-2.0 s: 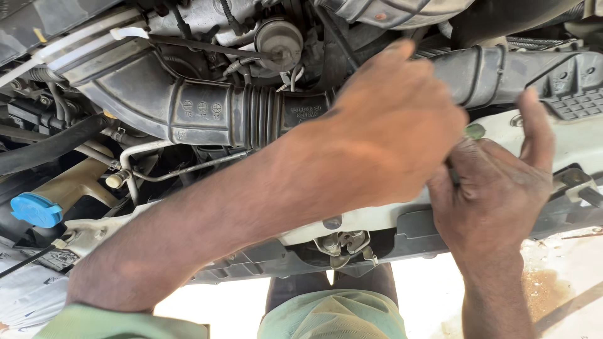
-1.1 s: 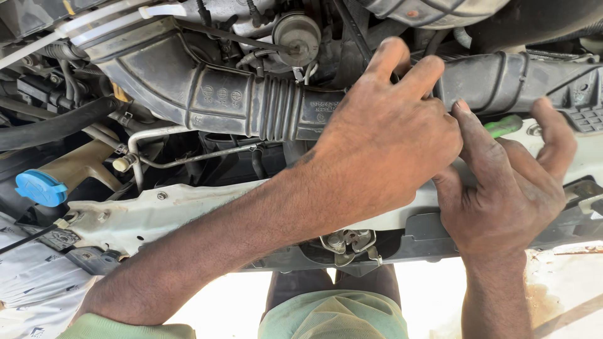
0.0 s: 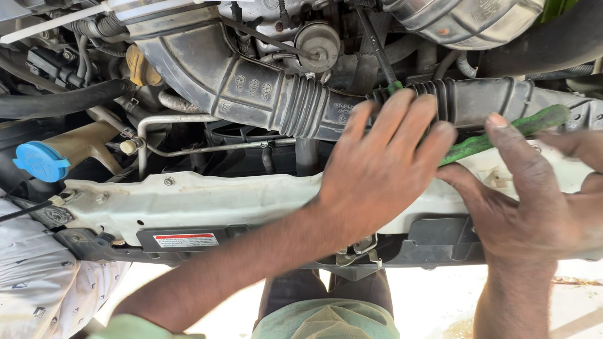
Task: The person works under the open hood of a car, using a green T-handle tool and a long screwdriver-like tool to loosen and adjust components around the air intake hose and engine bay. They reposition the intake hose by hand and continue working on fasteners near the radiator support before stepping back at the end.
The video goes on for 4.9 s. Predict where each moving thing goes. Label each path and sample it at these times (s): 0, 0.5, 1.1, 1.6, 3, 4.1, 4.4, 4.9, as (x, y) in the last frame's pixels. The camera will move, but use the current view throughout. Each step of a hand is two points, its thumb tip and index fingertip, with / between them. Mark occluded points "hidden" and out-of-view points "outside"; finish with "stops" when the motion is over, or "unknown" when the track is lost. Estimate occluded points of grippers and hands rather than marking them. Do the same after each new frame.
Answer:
green T-handle socket wrench: (402, 102) (403, 99) (403, 103) (399, 104) (399, 100) (398, 106) (407, 117) (408, 97)
left hand: (429, 147)/(437, 125) (420, 157)/(425, 128) (413, 166)/(405, 157) (438, 164)/(442, 144) (389, 156)/(402, 141) (457, 148)/(430, 148) (456, 103)/(437, 101) (493, 190)/(509, 113)
right hand: (437, 172)/(494, 124) (444, 170)/(498, 142) (424, 159)/(477, 162) (475, 153)/(534, 132) (444, 141)/(476, 153) (480, 138)/(486, 155) (380, 165)/(449, 142) (394, 154)/(465, 138)

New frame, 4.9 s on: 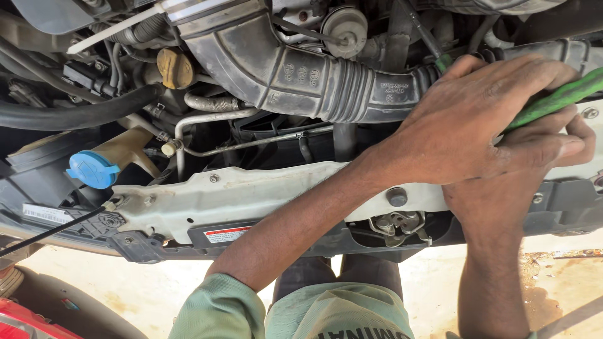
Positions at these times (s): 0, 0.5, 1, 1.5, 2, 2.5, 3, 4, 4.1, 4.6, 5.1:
green T-handle socket wrench: (450, 73) (455, 68) (461, 71) (470, 67) (434, 81) (465, 74) (427, 158) (440, 144) (438, 133) (452, 101) (451, 91)
left hand: (548, 159)/(562, 78) (560, 142)/(565, 65) (542, 106)/(501, 90) (534, 102)/(492, 95) (524, 94)/(501, 92) (536, 89)/(511, 104) (547, 195)/(507, 207) (527, 152)/(465, 158) (520, 131)/(456, 142) (542, 96)/(456, 113) (559, 95)/(463, 106)
right hand: (439, 132)/(517, 108) (455, 141)/(493, 119) (514, 108)/(481, 137) (540, 111)/(515, 122) (511, 105)/(503, 85) (510, 111)/(520, 83) (522, 201)/(516, 189) (478, 232)/(505, 210) (475, 208)/(505, 189) (454, 190)/(512, 143) (450, 186)/(506, 145)

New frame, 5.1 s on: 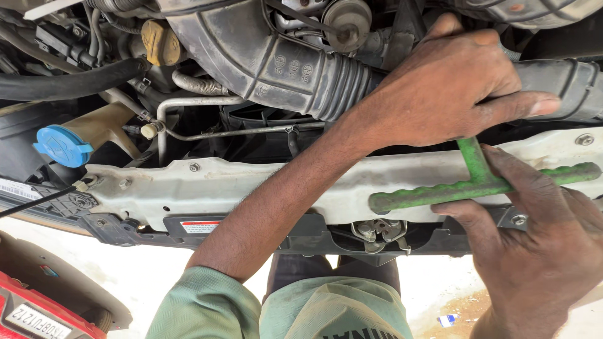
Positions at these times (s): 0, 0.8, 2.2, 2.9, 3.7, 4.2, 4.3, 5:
green T-handle socket wrench: (450, 99) (468, 108) (474, 104) (504, 106) (498, 101) (484, 92) (480, 88) (466, 81)
left hand: (560, 117)/(461, 116) (559, 120)/(493, 120) (540, 86)/(524, 84) (539, 80)/(523, 87) (557, 74)/(536, 76) (597, 35)/(541, 76) (592, 67)/(542, 102) (485, 159)/(526, 94)
right hand: (437, 197)/(498, 161) (455, 204)/(502, 179) (464, 181)/(506, 146) (497, 191)/(498, 172) (493, 168)/(494, 149) (488, 154)/(519, 132) (485, 150)/(526, 125) (503, 143)/(526, 133)

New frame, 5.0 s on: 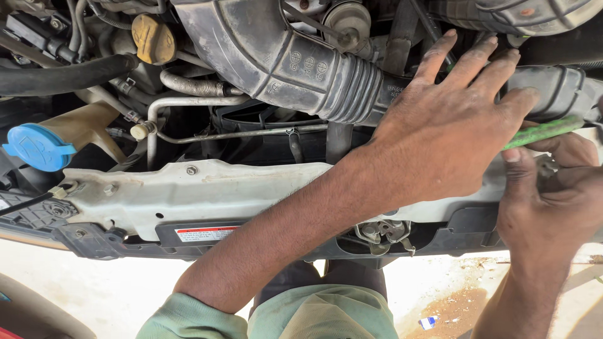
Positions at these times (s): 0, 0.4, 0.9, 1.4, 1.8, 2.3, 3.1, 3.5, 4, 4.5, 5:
green T-handle socket wrench: (462, 85) (452, 86) (455, 89) (449, 79) (448, 83) (436, 86) (440, 95) (441, 86) (441, 92) (448, 84) (444, 90)
left hand: (480, 158)/(517, 97) (484, 134)/(493, 108) (466, 137)/(484, 114) (475, 133)/(481, 130) (481, 143)/(498, 121) (434, 150)/(443, 139) (458, 165)/(460, 149) (455, 152)/(476, 139) (464, 143)/(477, 137) (470, 147)/(474, 145) (478, 147)/(477, 143)
right hand: (501, 142)/(519, 133) (517, 159)/(534, 135) (490, 156)/(561, 122) (517, 145)/(537, 141) (561, 122)/(555, 108) (493, 135)/(534, 145) (508, 141)/(525, 128) (521, 133)/(533, 128) (504, 141)/(527, 142) (496, 148)/(514, 139) (496, 156)/(511, 141)

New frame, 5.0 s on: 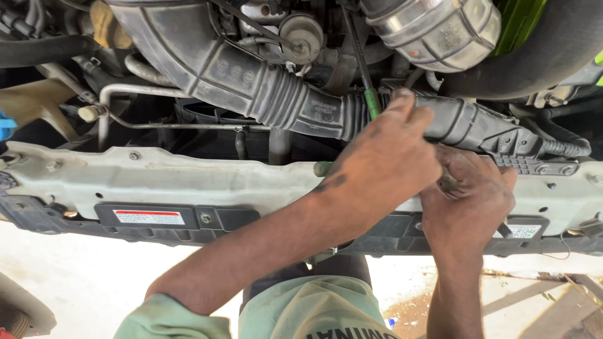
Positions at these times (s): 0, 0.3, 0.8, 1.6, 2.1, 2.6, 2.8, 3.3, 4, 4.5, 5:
green T-handle socket wrench: (374, 107) (369, 113) (380, 112) (384, 107) (373, 115) (377, 115) (376, 115) (377, 117) (381, 134) (386, 120) (387, 111)
left hand: (399, 162)/(397, 158) (389, 154)/(395, 150) (403, 158)/(402, 155) (417, 163)/(426, 137) (362, 188)/(369, 146) (369, 184)/(372, 156) (367, 184)/(371, 156) (374, 176)/(350, 167) (369, 200)/(365, 183) (374, 173)/(344, 152) (362, 139)/(334, 118)
right hand: (420, 172)/(432, 160) (419, 158)/(434, 154) (421, 162)/(447, 144) (514, 121)/(510, 116) (505, 118)/(504, 112) (488, 144)/(444, 147) (496, 160)/(434, 180) (544, 118)/(478, 167) (488, 165)/(436, 175) (468, 117)/(458, 102) (400, 270)/(420, 228)

